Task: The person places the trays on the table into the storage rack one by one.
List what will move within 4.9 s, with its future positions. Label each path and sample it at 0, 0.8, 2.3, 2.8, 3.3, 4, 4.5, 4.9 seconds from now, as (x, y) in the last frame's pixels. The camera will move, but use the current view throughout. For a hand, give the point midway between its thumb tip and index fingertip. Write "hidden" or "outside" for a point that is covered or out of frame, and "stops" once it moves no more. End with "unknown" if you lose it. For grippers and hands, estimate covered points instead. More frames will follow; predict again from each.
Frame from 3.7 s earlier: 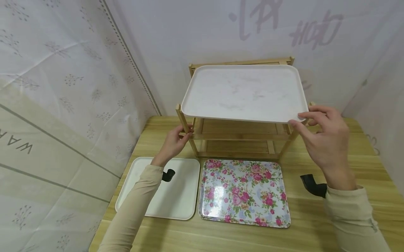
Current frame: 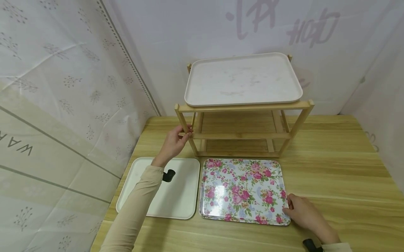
pink floral tray: (244, 191) (244, 189) (245, 189) (245, 186) (246, 183) (242, 165) (238, 151) (236, 143)
left hand: (186, 130) (186, 131) (187, 131) (186, 131) (187, 138) stops

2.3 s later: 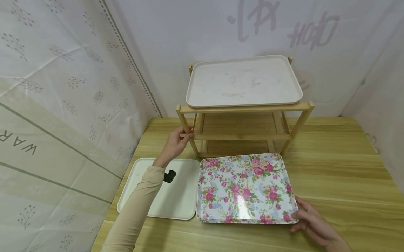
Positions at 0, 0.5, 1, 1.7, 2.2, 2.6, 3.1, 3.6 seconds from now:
pink floral tray: (245, 189) (246, 187) (247, 185) (243, 167) (239, 153) (237, 144) (237, 140) (238, 135)
left hand: (188, 131) (187, 132) (188, 139) stops

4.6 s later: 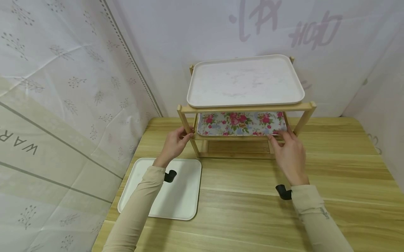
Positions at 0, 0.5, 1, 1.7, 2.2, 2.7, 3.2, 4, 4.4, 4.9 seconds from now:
small cream-white tray: (164, 189) (164, 189) (164, 189) (164, 189) (164, 189) (164, 189) (164, 191) (170, 191) (175, 191) (184, 192)
right hand: (270, 135) (269, 134) (271, 134) (214, 191) (191, 214) (188, 216) (191, 217) (199, 209) (205, 204) (215, 204)

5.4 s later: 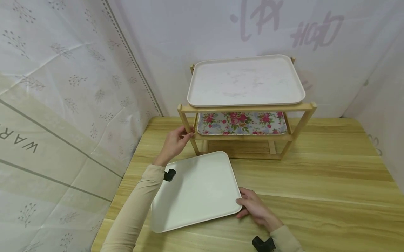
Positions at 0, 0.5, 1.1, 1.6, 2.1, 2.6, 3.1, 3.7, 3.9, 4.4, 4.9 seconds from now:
small cream-white tray: (196, 190) (214, 187) (235, 181) (239, 174) (239, 163) (240, 155) (240, 154) (240, 153) (240, 153) (240, 150) (240, 147)
right hand: (229, 197) (249, 192) (270, 192) (275, 189) (271, 179) (272, 171) (270, 169) (265, 177) (265, 179) (263, 173) (262, 161)

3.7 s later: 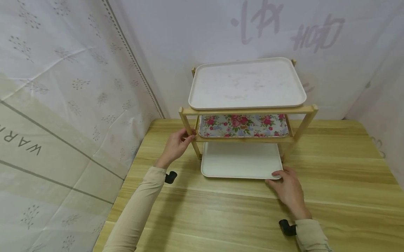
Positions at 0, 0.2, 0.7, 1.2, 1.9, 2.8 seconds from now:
small cream-white tray: (241, 155) (241, 156) (241, 152) (241, 149) (241, 146) hidden
right hand: (267, 179) (266, 181) (265, 175) (263, 163) (262, 157) unknown

